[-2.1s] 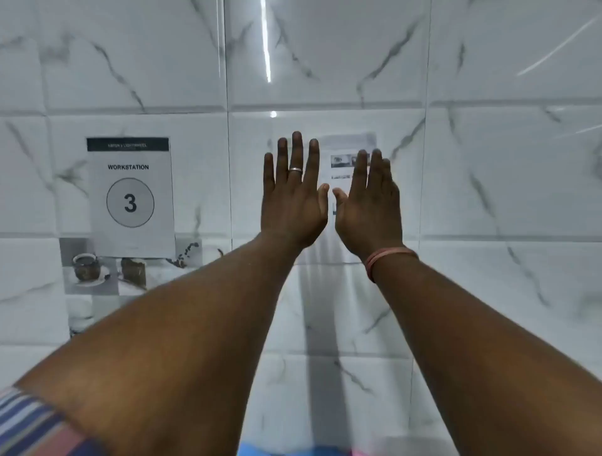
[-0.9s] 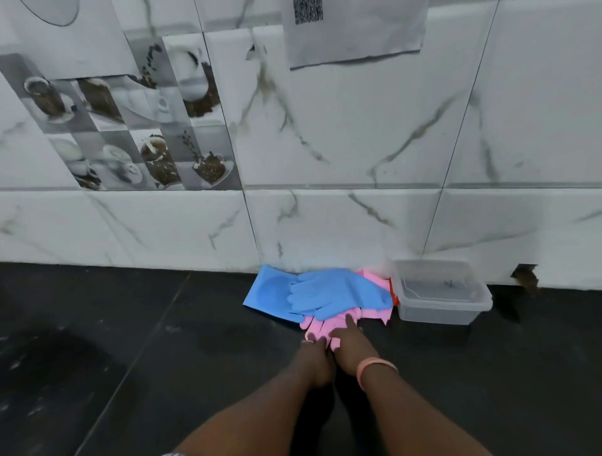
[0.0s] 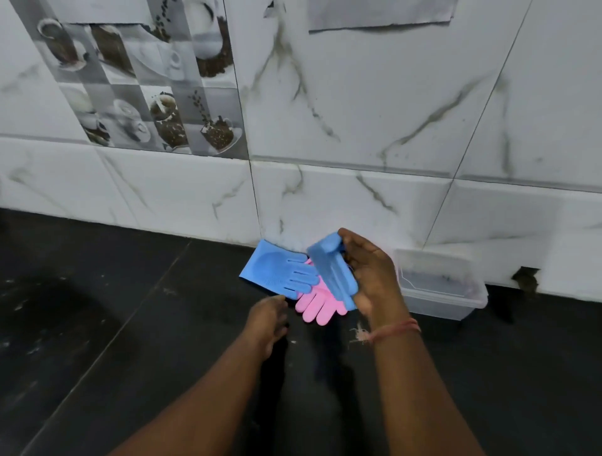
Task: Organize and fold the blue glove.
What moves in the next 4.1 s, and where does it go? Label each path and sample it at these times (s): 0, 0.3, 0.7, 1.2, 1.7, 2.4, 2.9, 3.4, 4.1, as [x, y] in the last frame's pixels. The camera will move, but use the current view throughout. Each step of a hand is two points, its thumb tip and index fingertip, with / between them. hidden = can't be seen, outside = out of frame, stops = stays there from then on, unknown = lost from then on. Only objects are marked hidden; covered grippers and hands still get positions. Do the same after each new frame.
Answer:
blue rubber glove: [332, 270] [311, 331] [293, 407] [310, 384] [309, 387] [303, 425] [310, 420] [311, 413] [321, 452]
blue rubber glove: [278, 270] [278, 270] [278, 270] [278, 270] [278, 270] [278, 270] [278, 270] [278, 270] [265, 265]
left hand: [288, 300]/[296, 298] [258, 286]/[296, 296] [255, 346]/[265, 336] [227, 379]/[243, 380] [298, 331]/[301, 327] [289, 389]/[289, 391] [284, 363]/[272, 362] [285, 337]/[273, 317] [285, 338]/[274, 319]
right hand: [341, 240]/[332, 244] [348, 300]/[317, 305] [309, 416]/[312, 406] [351, 436]/[334, 421] [338, 363]/[339, 357] [345, 377]/[352, 354] [328, 354]/[326, 346] [330, 328]/[327, 323] [289, 264]/[281, 260]

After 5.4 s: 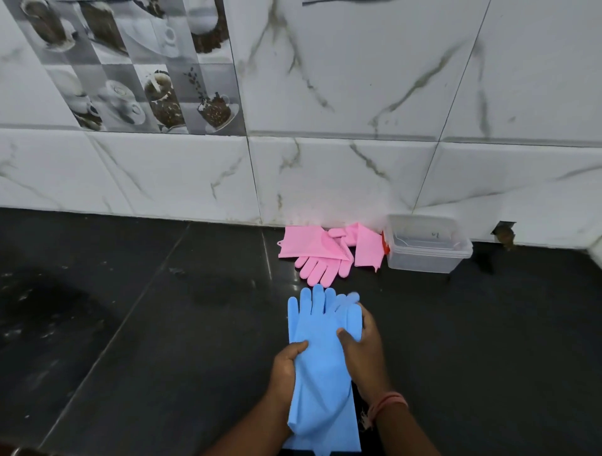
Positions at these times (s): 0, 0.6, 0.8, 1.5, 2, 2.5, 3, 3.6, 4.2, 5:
blue rubber glove: [337, 436] [337, 436] hidden hidden hidden hidden hidden hidden [323, 356] [323, 300]
blue rubber glove: [322, 357] [318, 355] [318, 357] [319, 359] [319, 367] [317, 367] [317, 369] [311, 367] [311, 347] [322, 302]
left hand: [311, 347]/[324, 343] [305, 324]/[303, 311] [302, 330]/[300, 325] [299, 331]/[295, 332] [302, 353]/[297, 336] [301, 387]/[291, 394] [298, 411]/[289, 408] [299, 417]/[274, 417] [306, 294]/[314, 318] [297, 320]/[298, 296]
right hand: [340, 330]/[353, 304] [332, 310]/[348, 290] [334, 320]/[351, 302] [337, 321]/[354, 303] [345, 343]/[366, 316] [339, 382]/[353, 379] [344, 405]/[353, 408] [331, 399]/[347, 411] [307, 348]/[297, 317] [370, 347]/[364, 329]

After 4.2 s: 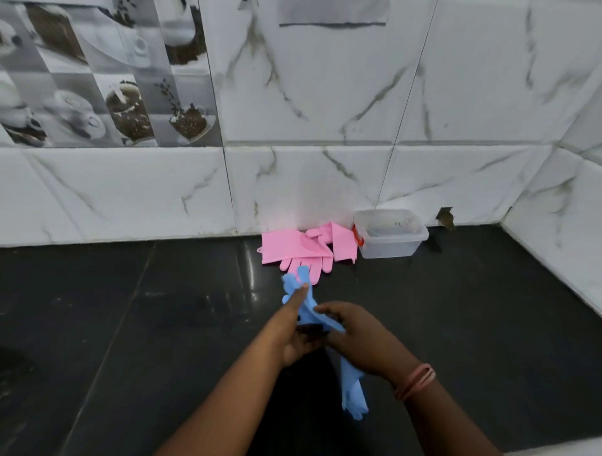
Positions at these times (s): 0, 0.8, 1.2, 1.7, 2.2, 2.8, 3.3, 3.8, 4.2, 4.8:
blue rubber glove: [331, 343] [323, 293] [327, 330] [331, 331] [331, 331] [331, 331] [335, 328] [337, 328] [275, 315] [295, 356]
blue rubber glove: [329, 334] [322, 295] [325, 333] hidden hidden hidden hidden [336, 334] [316, 344] [296, 334]
left hand: [313, 288]/[320, 310] [304, 315]/[298, 293] [295, 332]/[289, 334] [315, 313]/[308, 291] [313, 322]/[306, 301] [311, 320]/[303, 312] [318, 329]/[323, 308] [328, 327]/[325, 325] [307, 311]/[315, 309] [276, 310]/[275, 303]
right hand: [330, 334]/[313, 309] [372, 326]/[364, 311] [388, 352]/[373, 340] [335, 318]/[335, 298] [336, 319]/[338, 296] [370, 317]/[385, 309] [373, 305]/[394, 312] [370, 309]/[372, 309] [308, 302]/[315, 297] [300, 328]/[297, 323]

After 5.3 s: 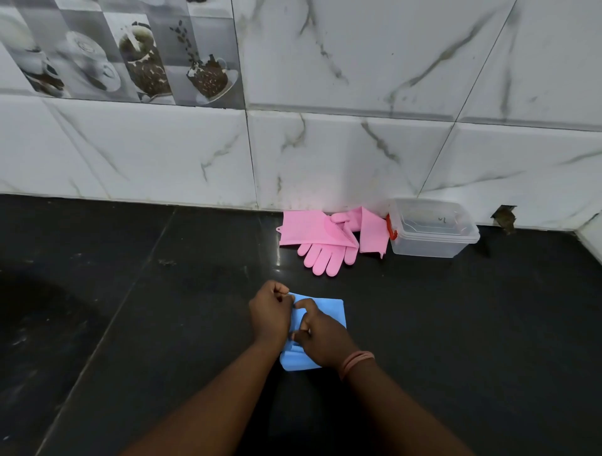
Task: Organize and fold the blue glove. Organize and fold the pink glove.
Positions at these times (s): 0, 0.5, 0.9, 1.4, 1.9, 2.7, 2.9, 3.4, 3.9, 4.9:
blue rubber glove: [293, 359] [287, 360] [298, 335] [314, 300] hidden hidden hidden hidden hidden hidden
blue rubber glove: [315, 324] [301, 324] [313, 321] [318, 305] [356, 337] [434, 328] [438, 322] [445, 316] stops
pink rubber glove: [320, 237] [320, 237] [320, 237] [320, 237] [320, 237] [320, 237] [320, 237] [320, 237] [320, 237] [308, 304]
left hand: [286, 300]/[288, 297] [290, 299]/[274, 301] [287, 300]/[278, 306] [269, 272]/[279, 286] [348, 310]/[356, 315] [421, 302]/[414, 306] [423, 302]/[419, 304] [352, 289]/[344, 265] [336, 295]/[329, 266] [298, 246]/[323, 280]
right hand: [293, 330]/[294, 307] [288, 338]/[298, 315] [267, 359]/[296, 312] [326, 303]/[322, 311] [401, 289]/[364, 301] [455, 302]/[455, 298] [456, 298]/[468, 288] [362, 303]/[357, 271] [349, 271]/[347, 252] [307, 252]/[304, 256]

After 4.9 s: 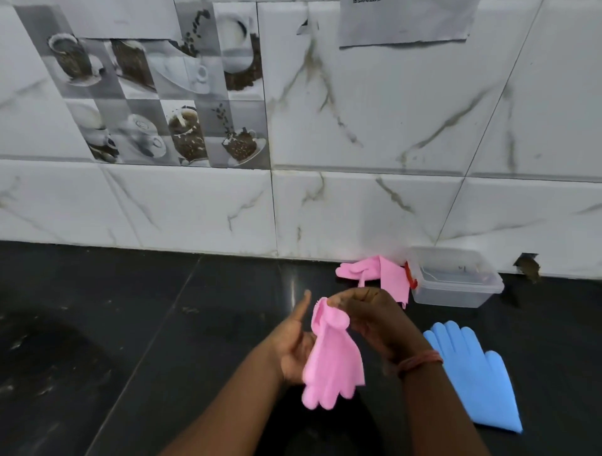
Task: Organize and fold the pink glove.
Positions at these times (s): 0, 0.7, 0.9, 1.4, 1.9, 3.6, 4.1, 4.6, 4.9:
pink rubber glove: [332, 357] [339, 297] [350, 362] [342, 356] [353, 377] [388, 323] stops
pink rubber glove: [382, 274] [382, 274] [382, 274] [382, 274] [382, 274] [347, 263] [357, 371] [356, 381] [350, 376]
left hand: [320, 296]/[346, 332] [250, 300]/[282, 308] [274, 348]/[277, 369] [323, 366]/[315, 363] [316, 411]/[318, 425] unknown
right hand: [331, 304]/[327, 307] [398, 295]/[384, 286] [396, 360]/[394, 341] [357, 355]/[366, 336] [364, 358]/[386, 339] [380, 235]/[367, 236] [365, 319]/[360, 329] [364, 352]/[359, 349] [366, 351]/[369, 345]

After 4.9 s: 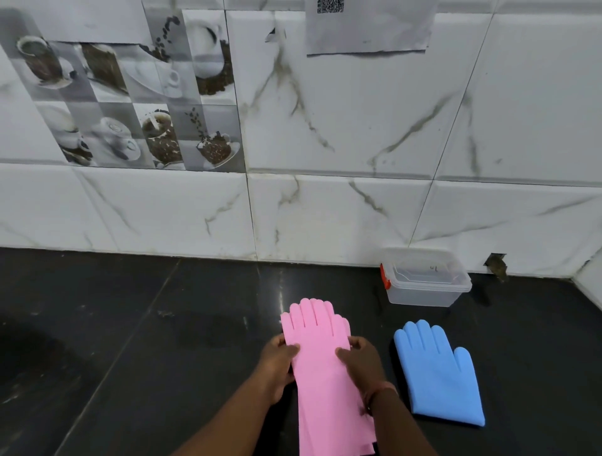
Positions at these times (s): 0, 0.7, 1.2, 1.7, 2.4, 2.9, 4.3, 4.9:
left hand: [298, 348]/[300, 336] [296, 341]/[301, 329] [300, 346]/[298, 337] [309, 403]/[304, 411] [312, 421]/[302, 430] [311, 418]/[290, 405] [319, 355]/[311, 326] [291, 393]/[302, 386]
right hand: [338, 351]/[343, 344] [344, 348]/[344, 348] [337, 347]/[340, 336] [353, 401]/[356, 386] [360, 398]/[356, 388] [362, 375]/[366, 373] [323, 357]/[331, 329] [357, 390]/[344, 392]

